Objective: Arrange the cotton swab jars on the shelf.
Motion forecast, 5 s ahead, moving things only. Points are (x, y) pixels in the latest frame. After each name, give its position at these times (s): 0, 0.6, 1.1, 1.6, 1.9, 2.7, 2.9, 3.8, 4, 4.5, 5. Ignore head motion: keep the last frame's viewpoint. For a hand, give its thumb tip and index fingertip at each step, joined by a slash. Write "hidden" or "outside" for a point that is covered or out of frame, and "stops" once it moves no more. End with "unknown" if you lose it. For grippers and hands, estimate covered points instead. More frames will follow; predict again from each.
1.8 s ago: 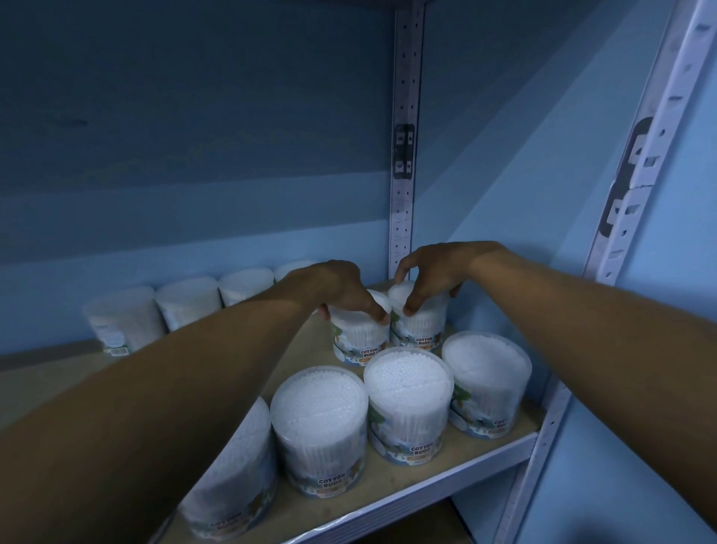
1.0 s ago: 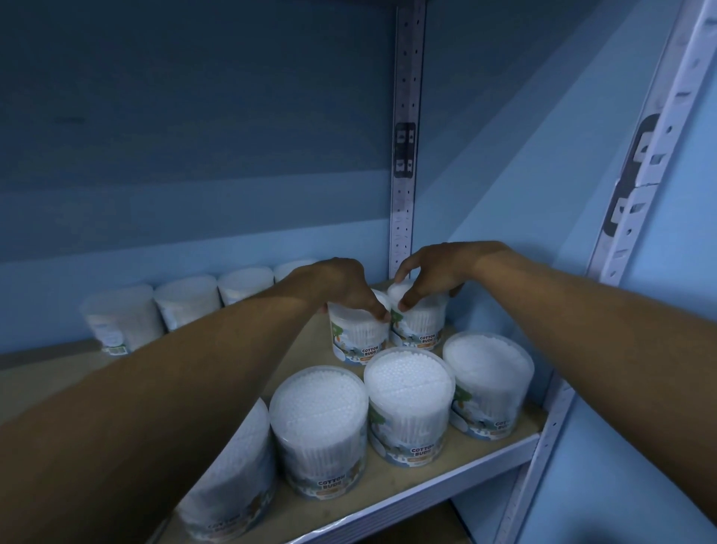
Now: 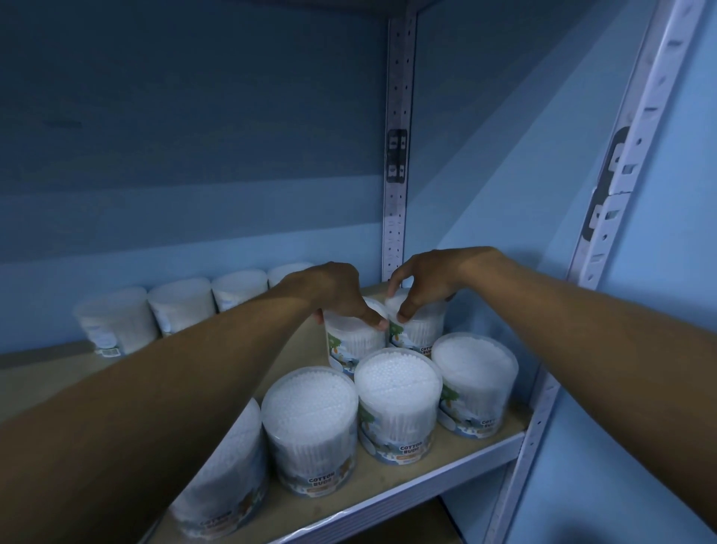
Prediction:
clear cotton swab jar: (241, 289) (241, 289) (241, 289) (241, 289) (241, 289) (241, 289) (241, 289) (241, 289) (241, 289) (236, 304) (237, 304)
clear cotton swab jar: (287, 273) (287, 273) (287, 273) (287, 273) (287, 273) (287, 273) (287, 273) (287, 273) (287, 273) (282, 293) (284, 296)
left hand: (389, 325)/(350, 304) (392, 331)/(353, 312) (394, 336)/(354, 317) (394, 336)/(356, 315) (392, 337)/(354, 318) (389, 331)/(356, 303) (382, 328)/(354, 300) (269, 313)/(265, 279) (260, 302)/(257, 264) (256, 293)/(252, 261) (260, 296)/(261, 264)
right hand: (396, 321)/(387, 296) (403, 328)/(391, 301) (405, 333)/(394, 304) (406, 335)/(398, 306) (406, 332)/(401, 303) (403, 333)/(398, 304) (403, 320)/(397, 298) (318, 302)/(314, 283) (304, 299)/(303, 272) (273, 286)/(280, 253) (269, 286)/(271, 259)

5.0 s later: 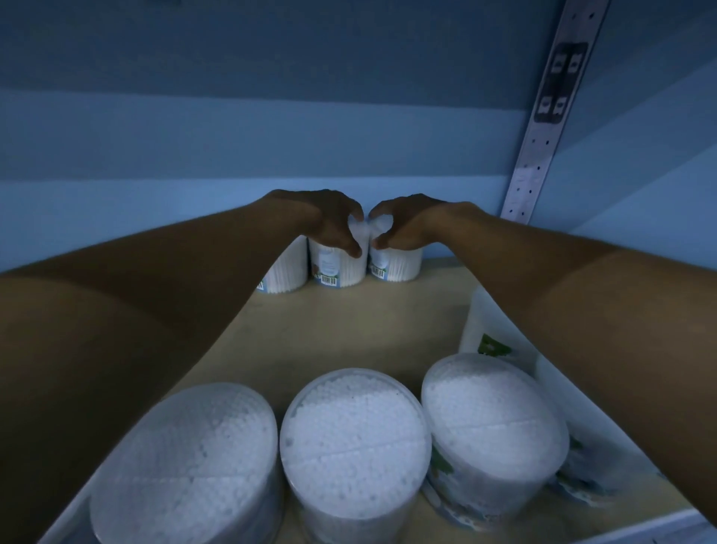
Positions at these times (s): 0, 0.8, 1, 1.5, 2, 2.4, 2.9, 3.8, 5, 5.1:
clear cotton swab jar: (338, 257) (338, 281) (331, 293) (317, 316) (318, 314) (319, 317) (319, 315) (319, 319) (328, 333) (329, 333)
clear cotton swab jar: (395, 254) (405, 274) (402, 285) (396, 306) (398, 307) (397, 310) (400, 309) (400, 314) (429, 334) (431, 335)
left hand: (363, 251)/(362, 213) (358, 280)/(368, 237) (356, 294)/(361, 247) (362, 307)/(338, 262) (337, 311)/(324, 255) (350, 314)/(310, 273) (364, 300)/(314, 251) (363, 313)/(317, 272) (384, 326)/(321, 296) (384, 327)/(324, 296)
right hand: (373, 240)/(372, 208) (377, 260)/(371, 231) (377, 273)/(367, 245) (394, 305)/(360, 249) (371, 295)/(376, 256) (385, 304)/(367, 268) (381, 295)/(362, 245) (394, 311)/(357, 266) (411, 343)/(373, 295) (413, 346)/(375, 295)

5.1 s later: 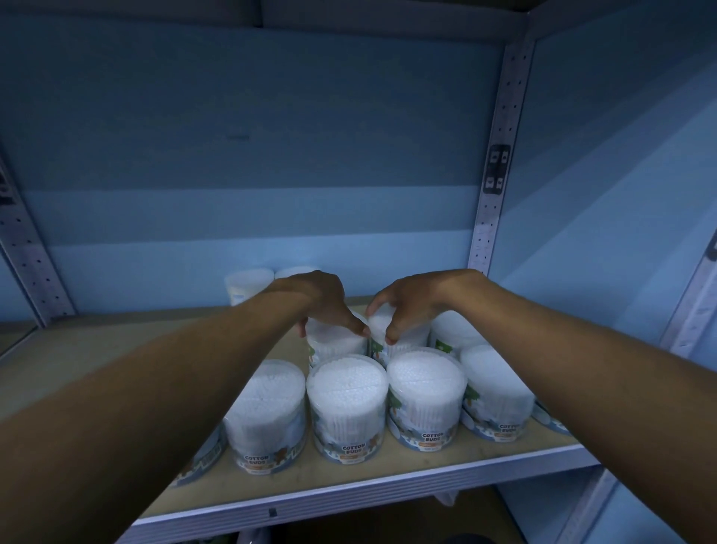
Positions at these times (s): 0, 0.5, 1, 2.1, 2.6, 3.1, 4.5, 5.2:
clear cotton swab jar: (398, 335) (400, 335) (401, 336) (382, 342) (382, 342) hidden hidden hidden
clear cotton swab jar: (249, 285) (249, 285) (249, 285) (249, 285) (235, 298) (232, 299) (178, 338) (181, 340)
clear cotton swab jar: (295, 273) (295, 273) (295, 273) (295, 273) (287, 293) (287, 296) (246, 332) (251, 333)
left hand: (369, 331)/(332, 314) (370, 337)/(333, 318) (369, 336)/(331, 319) (280, 296)/(269, 274) (273, 291)/(262, 269) (266, 288)/(262, 266) (232, 322)/(224, 294) (225, 325)/(226, 296)
right hand: (386, 341)/(365, 313) (386, 347)/(366, 315) (384, 345)/(367, 313) (300, 296)/(311, 271) (273, 288)/(281, 257) (278, 290)/(284, 273) (267, 333)/(244, 302) (249, 328)/(247, 300)

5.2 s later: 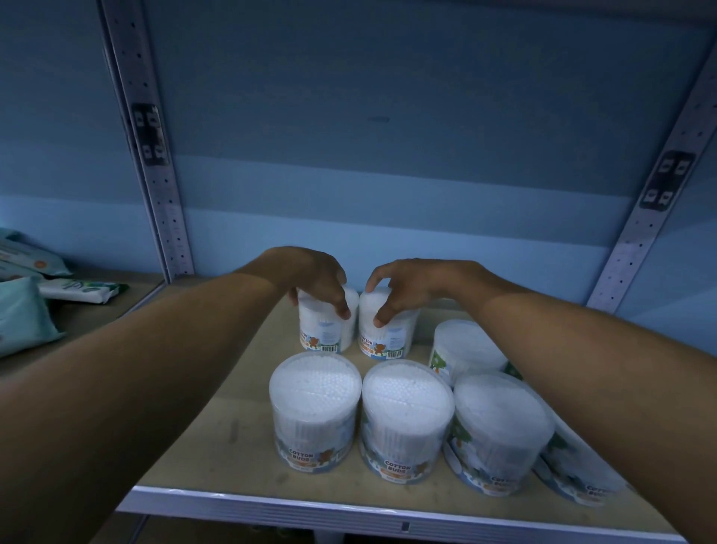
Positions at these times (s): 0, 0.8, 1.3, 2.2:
clear cotton swab jar: (388, 328) (387, 329) (390, 332) (399, 337)
left hand: (348, 313)/(343, 281) (351, 318)/(342, 287) (362, 323)/(330, 295) (363, 331)/(328, 302)
right hand: (373, 321)/(367, 290) (374, 325)/(360, 296) (389, 333)/(362, 301) (394, 355)/(366, 313)

